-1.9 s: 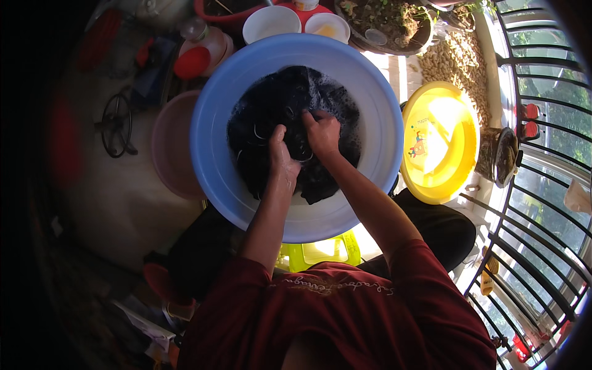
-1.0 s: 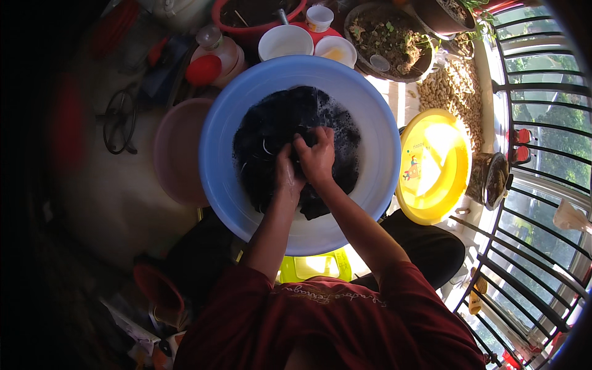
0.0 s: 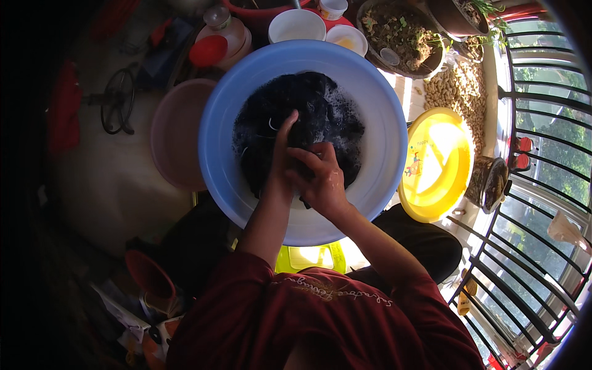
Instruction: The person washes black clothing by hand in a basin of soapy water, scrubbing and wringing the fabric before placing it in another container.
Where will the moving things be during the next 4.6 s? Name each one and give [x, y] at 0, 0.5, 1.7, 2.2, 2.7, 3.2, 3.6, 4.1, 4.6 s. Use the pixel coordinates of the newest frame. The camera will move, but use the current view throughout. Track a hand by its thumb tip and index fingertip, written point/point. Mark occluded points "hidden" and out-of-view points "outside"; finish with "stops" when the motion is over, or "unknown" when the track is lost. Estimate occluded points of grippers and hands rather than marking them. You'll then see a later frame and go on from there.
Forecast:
black garment with white drawstring: [299, 134] [296, 136] [297, 138] [304, 148] [323, 157] [311, 154] [316, 163] [307, 160] [322, 169]
left hand: [293, 115]/[313, 119] [283, 133]/[299, 137] [320, 155]/[321, 151] [302, 155]/[307, 160] [329, 164]/[334, 160] [346, 189]/[335, 167] [350, 196]/[336, 182] [276, 167]/[269, 165] [306, 166]/[301, 127]
right hand: [291, 176]/[293, 151] [288, 147]/[299, 141] [331, 138]/[336, 142] [332, 141]/[339, 125] [363, 123]/[341, 119] [300, 115]/[316, 95] [319, 129]/[321, 124] [341, 99]/[330, 93] [373, 127]/[348, 125]

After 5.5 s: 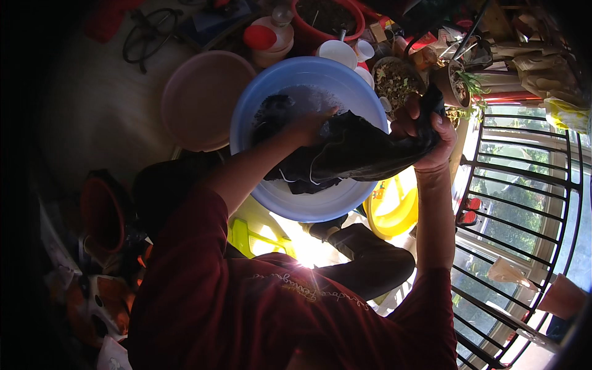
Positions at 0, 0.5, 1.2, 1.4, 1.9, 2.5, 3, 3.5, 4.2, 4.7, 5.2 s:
black garment with white drawstring: [347, 151] [332, 142] [354, 131] [337, 148] [332, 152] [356, 142] [372, 120] [315, 139] [291, 151] [319, 135] [298, 138]
left hand: [329, 136]/[333, 109] [324, 102]/[331, 93] [343, 110]/[352, 80] [294, 122]/[301, 105] [378, 127]/[385, 121] [396, 97]/[392, 82] [368, 111]/[380, 111] [293, 123]/[308, 91] [282, 117]/[289, 104] [300, 100]/[325, 109] [296, 98]/[294, 110]
right hand: [441, 118]/[411, 114] [391, 143]/[383, 127] [406, 135]/[402, 122] [390, 141]/[388, 121] [355, 144]/[360, 122] [399, 112]/[400, 79] [464, 88]/[441, 60] [359, 114]/[357, 108] [318, 132]/[321, 123] [359, 127]/[347, 121] [307, 133]/[318, 119]

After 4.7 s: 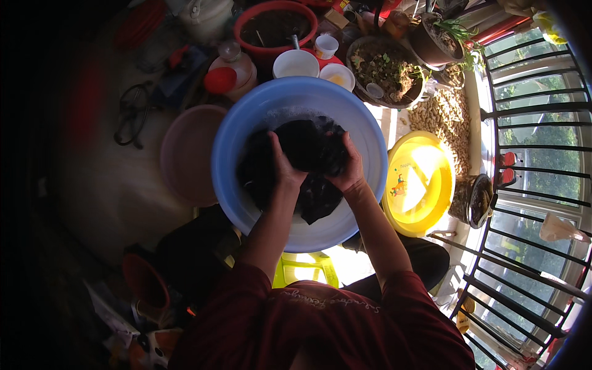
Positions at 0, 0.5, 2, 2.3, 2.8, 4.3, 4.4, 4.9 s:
black garment with white drawstring: [303, 159] [292, 164] [291, 168] [292, 159] [298, 163] [302, 161] [302, 161] [292, 169]
left hand: [271, 132]/[302, 129] [274, 127]/[281, 136] [269, 127]/[271, 133] [275, 124]/[295, 125] [282, 138]/[293, 135] [269, 131]/[283, 128] [271, 135]/[284, 131] [284, 130]/[283, 133]
right hand: [340, 135]/[327, 133] [299, 155]/[304, 137] [297, 168]/[307, 143] [296, 167]/[293, 150] [309, 136]/[318, 136] [276, 164]/[285, 157] [275, 161]/[285, 155] [296, 144]/[311, 142]

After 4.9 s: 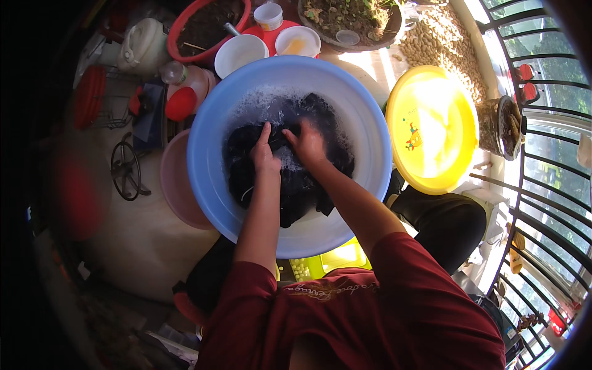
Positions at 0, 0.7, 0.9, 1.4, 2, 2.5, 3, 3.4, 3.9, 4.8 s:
left hand: [264, 123]/[267, 124] [265, 144]/[279, 139] [251, 145]/[269, 140] [271, 128]/[267, 133] [262, 138]/[278, 129] [256, 125]/[261, 121] [251, 117]/[263, 114] [259, 145]/[275, 133] [262, 137]/[271, 131] [262, 137]/[278, 127]
right hand: [283, 132]/[299, 122] [269, 144]/[282, 132] [262, 153]/[273, 140] [300, 125]/[313, 123] [276, 134]/[290, 124] [295, 127]/[302, 114] [292, 146]/[289, 135] [275, 141]/[285, 129] [281, 120]/[293, 121] [276, 136]/[283, 126]

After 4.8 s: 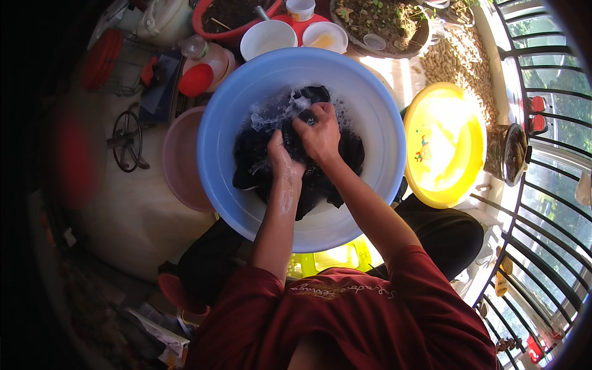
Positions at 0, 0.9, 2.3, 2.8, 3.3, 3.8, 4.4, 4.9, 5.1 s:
black garment with white drawstring: [298, 148] [297, 163] [299, 151] [287, 163] [297, 152] [301, 151] [289, 157] [297, 149] [301, 152]
left hand: [275, 127]/[291, 120] [277, 115]/[277, 123] [263, 146]/[305, 136] [274, 143]/[294, 136] [272, 124]/[281, 124] [293, 110]/[283, 125] [273, 153]/[288, 142] [277, 120]/[264, 118] [289, 122]/[268, 119]
right hand: [291, 128]/[299, 119] [308, 119]/[315, 113] [303, 127]/[303, 112] [285, 233]/[276, 214] [308, 130]/[317, 117] [319, 132]/[308, 117] [278, 198]/[272, 174] [316, 136]/[317, 113] [316, 153]/[303, 130]

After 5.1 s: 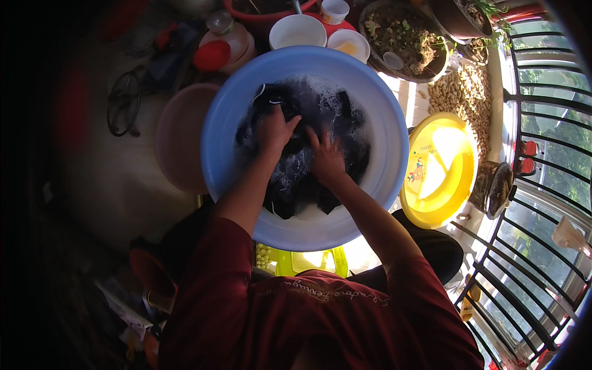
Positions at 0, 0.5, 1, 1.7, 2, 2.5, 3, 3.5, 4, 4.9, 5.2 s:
left hand: [298, 118]/[277, 110] [269, 125]/[285, 118] [275, 132]/[292, 132] [296, 132]/[296, 105] [287, 108]/[287, 102] [262, 140]/[285, 131] [292, 126]/[278, 97] [292, 120]/[287, 100] [257, 145]/[280, 133] [290, 129]/[296, 105] [285, 109]/[285, 101]
right hand: [317, 154]/[310, 128] [300, 192]/[289, 183] [284, 151]/[298, 134] [312, 143]/[311, 123] [310, 157]/[297, 140] [266, 179]/[274, 157] [307, 139]/[320, 116] [315, 134]/[310, 123] [257, 198]/[255, 179] [311, 146]/[310, 121] [313, 146]/[305, 132]

